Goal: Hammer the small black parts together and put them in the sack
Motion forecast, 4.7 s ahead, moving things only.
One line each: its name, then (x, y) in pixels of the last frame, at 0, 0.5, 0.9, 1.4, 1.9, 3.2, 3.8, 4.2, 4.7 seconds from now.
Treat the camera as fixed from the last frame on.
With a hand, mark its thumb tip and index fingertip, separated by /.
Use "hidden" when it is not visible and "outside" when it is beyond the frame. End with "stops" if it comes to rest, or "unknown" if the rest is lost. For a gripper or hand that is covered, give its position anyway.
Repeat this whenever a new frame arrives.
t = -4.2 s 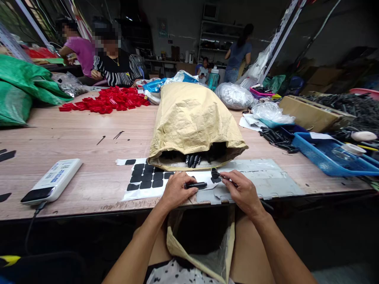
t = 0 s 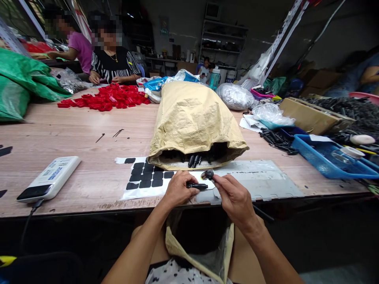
small hammer with black handle: (223, 185) (231, 182) (233, 181) (235, 182) (234, 182) (234, 182) (233, 178) (220, 186) (219, 189)
slim black plastic part: (197, 186) (197, 186) (197, 187) (221, 234) hidden hidden hidden hidden hidden
slim black plastic part: hidden hidden hidden hidden hidden (192, 167) (198, 183) stops
left hand: (197, 191)/(198, 185) (196, 190)/(198, 185) (195, 191)/(197, 186) (218, 236)/(220, 231) (191, 236)/(192, 233) (192, 172)/(190, 170) (195, 186)/(195, 182) stops
right hand: (218, 186)/(211, 176) (227, 179)/(222, 174) (228, 179)/(224, 174) (228, 179)/(224, 174) (228, 179)/(225, 175) (228, 179)/(225, 174) (231, 177)/(226, 171) (215, 186)/(207, 176) (216, 187)/(209, 178)

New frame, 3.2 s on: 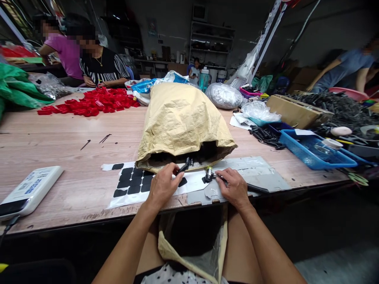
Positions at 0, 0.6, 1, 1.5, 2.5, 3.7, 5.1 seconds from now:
small hammer with black handle: (225, 181) (223, 177) (209, 186) (209, 188) (225, 177) (225, 177) (212, 183)
slim black plastic part: (182, 168) (189, 184) (188, 184) (187, 184) (212, 227) hidden hidden
slim black plastic part: hidden (187, 163) (187, 163) (187, 163) (187, 163) (187, 160) (186, 180)
left hand: (182, 173)/(180, 172) (186, 188)/(186, 183) (186, 188)/(186, 184) (186, 189)/(186, 184) (208, 228)/(211, 226) (191, 161)/(185, 164) (189, 183)/(191, 180)
right hand: (219, 178)/(216, 173) (220, 176)/(216, 171) (204, 186)/(196, 177) (206, 187)/(198, 179) (218, 174)/(215, 171) (219, 174)/(216, 171) (208, 181)/(202, 174)

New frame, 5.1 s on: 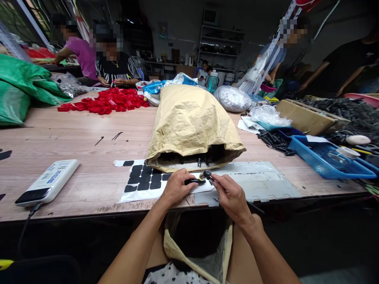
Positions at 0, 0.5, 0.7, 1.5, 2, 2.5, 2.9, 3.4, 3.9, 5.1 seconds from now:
small hammer with black handle: (220, 185) (217, 185) (219, 186) (230, 180) (231, 181) (231, 182) (231, 182) (231, 181) (231, 182) (222, 184)
slim black plastic part: (194, 181) (193, 181) (194, 181) (195, 183) (195, 183) (213, 242) hidden hidden hidden hidden
left hand: (197, 184)/(198, 180) (196, 184)/(198, 180) (196, 183)/(198, 180) (195, 186)/(196, 181) (195, 185)/(196, 181) (212, 249)/(214, 244) (202, 247)/(203, 238) (183, 157)/(178, 163) (194, 184)/(191, 183) (198, 188)/(199, 184)
right hand: (216, 183)/(210, 175) (213, 183)/(206, 175) (216, 184)/(210, 176) (224, 178)/(222, 174) (225, 178)/(222, 174) (225, 178)/(222, 174) (225, 178)/(222, 174) (224, 178)/(222, 174) (224, 178)/(222, 174) (218, 185)/(211, 177)

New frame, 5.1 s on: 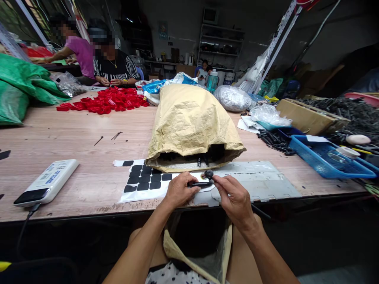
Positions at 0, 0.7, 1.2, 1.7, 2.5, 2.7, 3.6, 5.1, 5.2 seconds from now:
small hammer with black handle: (222, 185) (233, 179) (233, 179) (234, 179) (234, 179) (234, 180) (234, 180) (222, 189) (227, 184)
slim black plastic part: (200, 185) (199, 185) (214, 214) hidden hidden hidden hidden hidden hidden
left hand: (198, 188)/(199, 185) (195, 189)/(196, 184) (212, 219)/(212, 213) unknown
right hand: (218, 185)/(211, 177) (229, 177)/(225, 173) (228, 177)/(226, 173) (229, 177)/(226, 173) (228, 177)/(226, 173) (228, 177)/(226, 173) (228, 177)/(226, 173) (221, 187)/(213, 180) (224, 184)/(217, 177)

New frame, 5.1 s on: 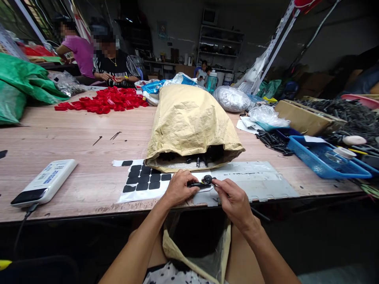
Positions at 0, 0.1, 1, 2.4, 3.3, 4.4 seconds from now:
small hammer with black handle: (221, 189) (226, 184) (233, 179) (235, 180) (234, 178) (226, 185)
slim black plastic part: (198, 185) (200, 185) (212, 204) hidden hidden hidden
slim black plastic part: hidden hidden hidden (188, 161) (200, 184) (200, 184)
left hand: (198, 188)/(199, 184) (198, 188)/(199, 184) (208, 209)/(210, 205) (187, 164)/(186, 162) (198, 188)/(198, 183) (198, 188)/(199, 184)
right hand: (220, 187)/(212, 179) (223, 183)/(217, 176) (229, 177)/(226, 173) (229, 177)/(226, 173) (231, 176)/(226, 171) (222, 185)/(215, 177)

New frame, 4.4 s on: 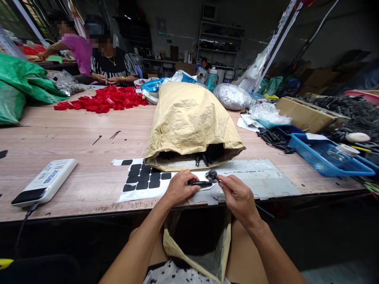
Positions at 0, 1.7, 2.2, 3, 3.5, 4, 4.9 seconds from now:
small hammer with black handle: (226, 184) (236, 177) (237, 178) (236, 177) (228, 179) (219, 188) (236, 179)
slim black plastic part: (197, 160) (197, 160) (196, 159) (197, 185) stops
right hand: (222, 184)/(215, 176) (230, 175)/(227, 172) (230, 175)/(227, 171) (230, 175)/(227, 171) (223, 180)/(216, 173) (216, 187)/(207, 179) (230, 177)/(226, 173)

